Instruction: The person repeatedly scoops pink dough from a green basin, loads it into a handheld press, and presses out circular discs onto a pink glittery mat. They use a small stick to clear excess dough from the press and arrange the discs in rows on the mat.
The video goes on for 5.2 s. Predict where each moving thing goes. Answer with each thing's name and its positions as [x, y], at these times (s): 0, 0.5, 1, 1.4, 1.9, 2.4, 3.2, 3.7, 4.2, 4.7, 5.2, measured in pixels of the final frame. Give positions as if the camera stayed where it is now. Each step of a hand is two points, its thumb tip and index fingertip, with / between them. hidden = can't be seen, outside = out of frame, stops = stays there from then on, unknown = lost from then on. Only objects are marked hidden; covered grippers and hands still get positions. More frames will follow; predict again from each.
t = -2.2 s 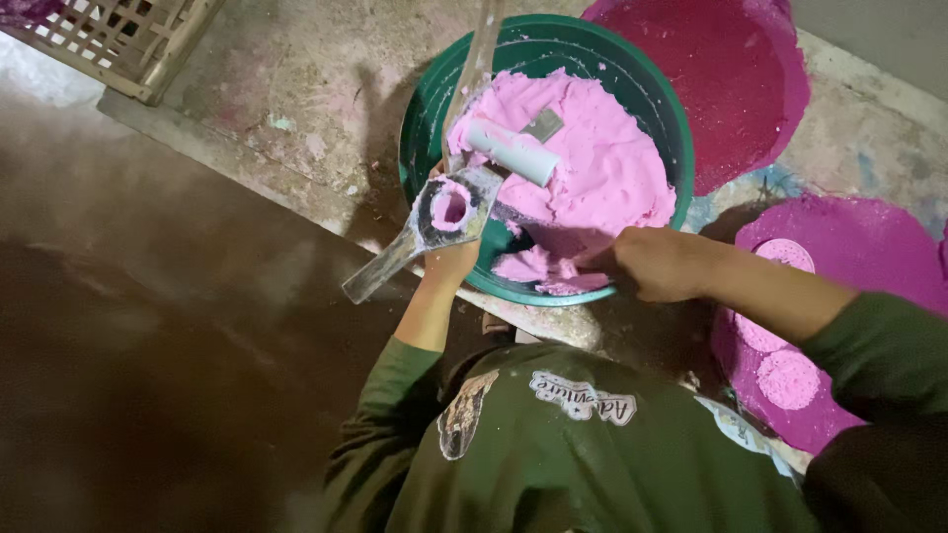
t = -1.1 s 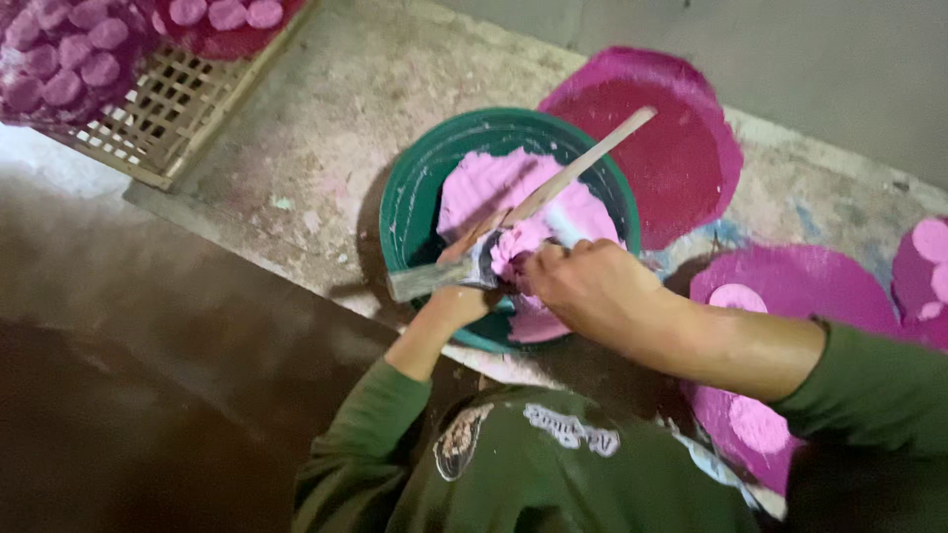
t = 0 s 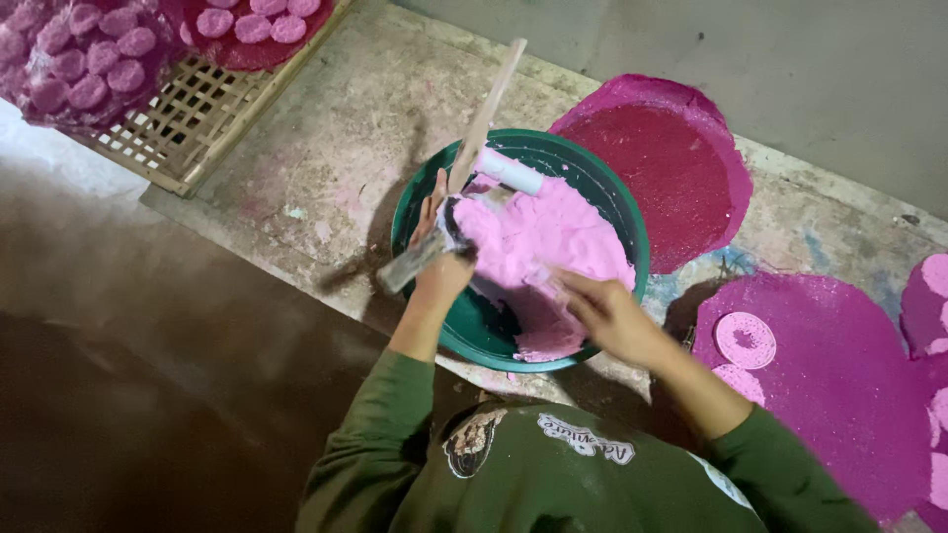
wooden dough press with brass barrel: [453, 225] [475, 242] [478, 270] [490, 270] [471, 251] [465, 223] [591, 352] [681, 434] [822, 457] [796, 360] [802, 359]
wooden-handled spatula: [545, 277] [574, 261] [543, 269] [539, 266] [528, 228] [532, 258] [535, 309] [536, 337] stops
left hand: [489, 229]/[473, 189] [485, 233]/[463, 181] [507, 281]/[507, 269] [521, 290]/[514, 247] [495, 245]/[478, 208] [489, 225]/[463, 175] [606, 385]/[605, 344] [651, 454]/[677, 429] [798, 309]/[860, 300] [733, 245]/[745, 251] [737, 247]/[768, 265]
right hand: [563, 294]/[547, 259] [590, 270]/[577, 257] [598, 283]/[589, 274] [574, 273]/[560, 262] [548, 277]/[528, 232] [552, 278]/[541, 244] [760, 358]/[793, 259] [758, 523]/[794, 406] [892, 500]/[804, 499] [833, 408]/[801, 447] [851, 411]/[807, 430]

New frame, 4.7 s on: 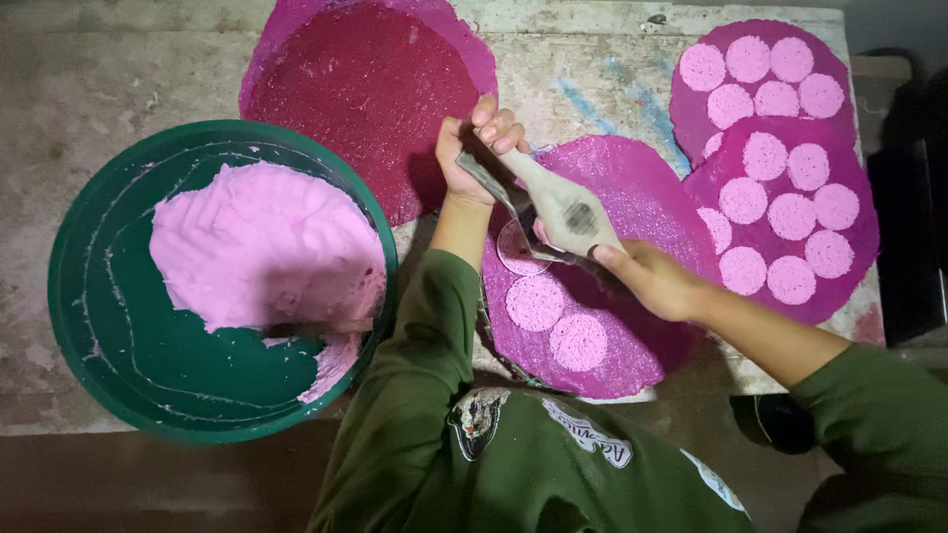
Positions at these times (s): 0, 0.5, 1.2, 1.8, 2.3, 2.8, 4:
wooden dough press with brass barrel: [563, 216] [577, 206] [695, 243] [739, 301] [756, 332] [754, 316] [573, 300]
white ring mold: [523, 249] [523, 249] [523, 249] [523, 249] [569, 333] [524, 289] [511, 296]
pink glittery round mat: [600, 266] [600, 266] [588, 263] [578, 270] stops
left hand: [463, 127]/[475, 129] [484, 118]/[524, 122] [503, 194]/[511, 175] [486, 324]/[426, 294] [557, 360]/[561, 275] [524, 317]/[509, 229] [440, 204]/[484, 190]
right hand: [603, 247]/[604, 285] [619, 242]/[604, 268] [718, 326]/[650, 275] [753, 392]/[686, 330] [770, 424]/[703, 339] [770, 408]/[700, 343] [627, 304]/[617, 351]

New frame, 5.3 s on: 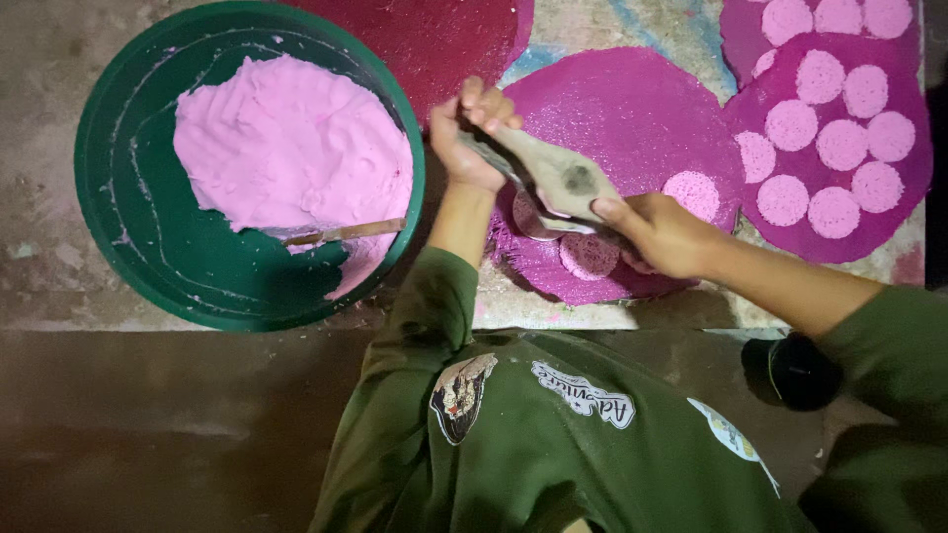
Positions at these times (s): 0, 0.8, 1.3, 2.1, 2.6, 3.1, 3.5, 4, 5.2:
wooden dough press with brass barrel: [563, 187] [578, 175] [783, 233] [660, 215] [618, 177] [615, 152] [674, 143] [534, 362] [158, 210]
wooden-handled spatula: [341, 234] [341, 234] [341, 234] [341, 234] [341, 234] [341, 234] [341, 234] [341, 234] [315, 202]
white ring mold: [536, 215] [536, 215] [540, 187] [606, 191] stops
left hand: [456, 98]/[467, 106] [474, 101]/[503, 109] [535, 222]/[534, 130] [604, 83]/[639, 87] [533, 85]/[540, 113] [534, 53]/[538, 84] [589, 55]/[596, 74] [591, 379]/[614, 367] [190, 192]/[166, 187]
right hand: [602, 200]/[617, 239] [616, 219]/[611, 216] [805, 309]/[738, 264] [714, 230]/[694, 280] [661, 188]/[675, 226] [651, 178]/[660, 196] [715, 163]/[730, 166] [625, 392]/[640, 280] [382, 196]/[358, 171]

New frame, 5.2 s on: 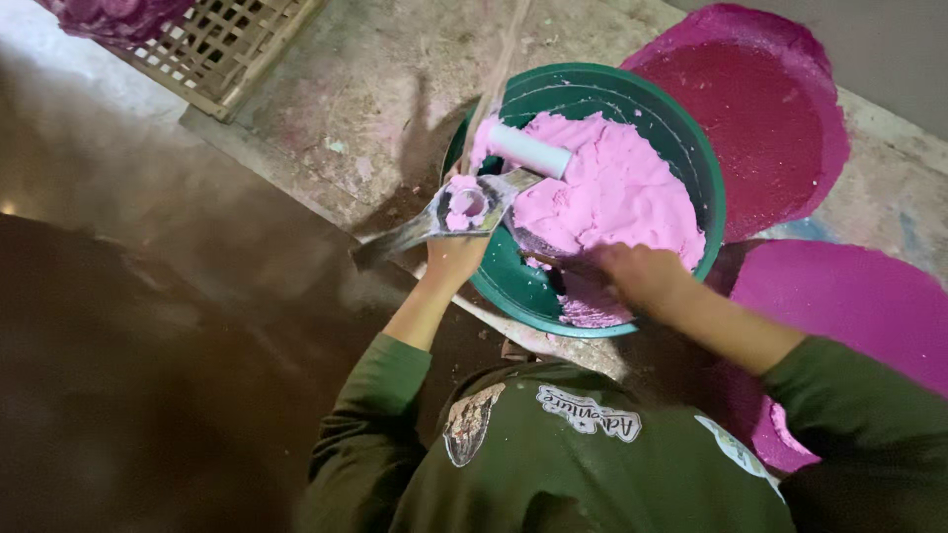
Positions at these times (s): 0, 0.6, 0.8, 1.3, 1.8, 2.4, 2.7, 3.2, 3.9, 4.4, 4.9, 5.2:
wooden dough press with brass barrel: [468, 203] [482, 221] [484, 219] [519, 250] [536, 244] [512, 216] [553, 236] [545, 236] [514, 181] [461, 157] [660, 364] [705, 465]
wooden-handled spatula: [570, 261] [634, 293] [644, 307] [652, 286] [616, 261] [631, 225] [586, 257] [590, 247] [598, 221] [584, 243] [601, 312] [601, 312]
left hand: [499, 204]/[485, 191] [514, 218]/[496, 199] [517, 217]/[494, 187] [549, 254]/[529, 191] [560, 262]/[558, 233] [542, 219]/[540, 212] [587, 252]/[581, 216] [557, 241]/[567, 198] [533, 181]/[514, 132] [479, 208]/[488, 194] [650, 393]/[663, 348] [691, 458]/[697, 442]
right hand: [608, 282]/[600, 250] [685, 296]/[665, 283] [701, 333]/[684, 325] [719, 311]/[683, 300] [673, 283]/[668, 264] [748, 260]/[720, 233] [622, 267]/[605, 241] [626, 273]/[620, 255] [614, 246]/[598, 222] [609, 246]/[606, 230] [806, 458]/[840, 384] outside/[796, 512]

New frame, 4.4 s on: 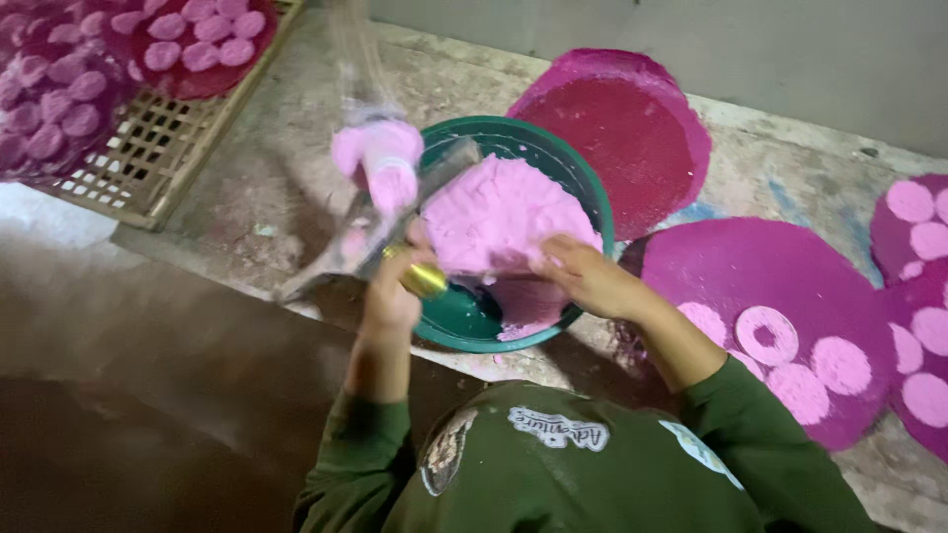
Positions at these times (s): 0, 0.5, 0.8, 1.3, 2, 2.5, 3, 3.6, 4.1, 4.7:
wooden dough press with brass barrel: [382, 215] [593, 356] [657, 441] [785, 435] [866, 433] [799, 381] [804, 371] [821, 389] [905, 473] [940, 499]
wooden-handled spatula: [511, 266] [526, 318] stops
white ring mold: [766, 335] [766, 335] [766, 335] [766, 335] [766, 335] [766, 335] [766, 335] [766, 335] [822, 382] [763, 356]
left hand: [410, 258]/[416, 243] [602, 389]/[602, 344] [652, 442]/[655, 426] [797, 330]/[819, 282] [792, 275]/[886, 258] [725, 261]/[748, 264] [741, 247]/[766, 255] [670, 372]/[681, 351] [665, 360]/[694, 336] [692, 375]/[706, 296]
right hand: [536, 265]/[532, 252] [724, 402]/[724, 325] [705, 499]/[727, 454] [895, 521]/[792, 506] outside/[830, 498] [835, 439]/[822, 495] [832, 427]/[813, 461] [870, 471]/[796, 450] outside/[835, 482] outside/[874, 491]

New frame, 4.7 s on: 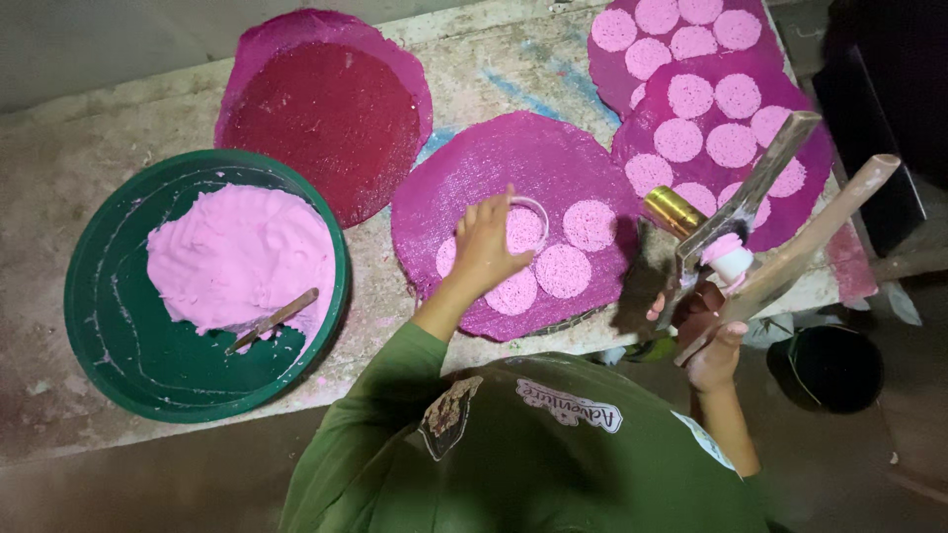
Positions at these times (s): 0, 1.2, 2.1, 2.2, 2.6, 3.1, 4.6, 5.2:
wooden dough press with brass barrel: [723, 255] [723, 261] [686, 223] [682, 213] [673, 211] [686, 229] [500, 230] [513, 226]
white ring mold: [520, 225] [457, 192] [457, 192] [470, 250] [316, 197] [460, 267] [491, 269] [491, 269]
left hand: [531, 258]/[506, 185] [531, 244]/[549, 227] [450, 295]/[453, 263] [460, 283]/[461, 269] [326, 225]/[328, 214] [466, 297]/[468, 291] [372, 207]/[397, 200] [402, 189]/[422, 193]
right hand: [746, 332]/[690, 273] [741, 334]/[677, 282] [714, 292]/[650, 254] [716, 283]/[644, 250] [686, 276]/[648, 243] [712, 297]/[654, 256] [545, 236]/[594, 275] [543, 246]/[587, 263]

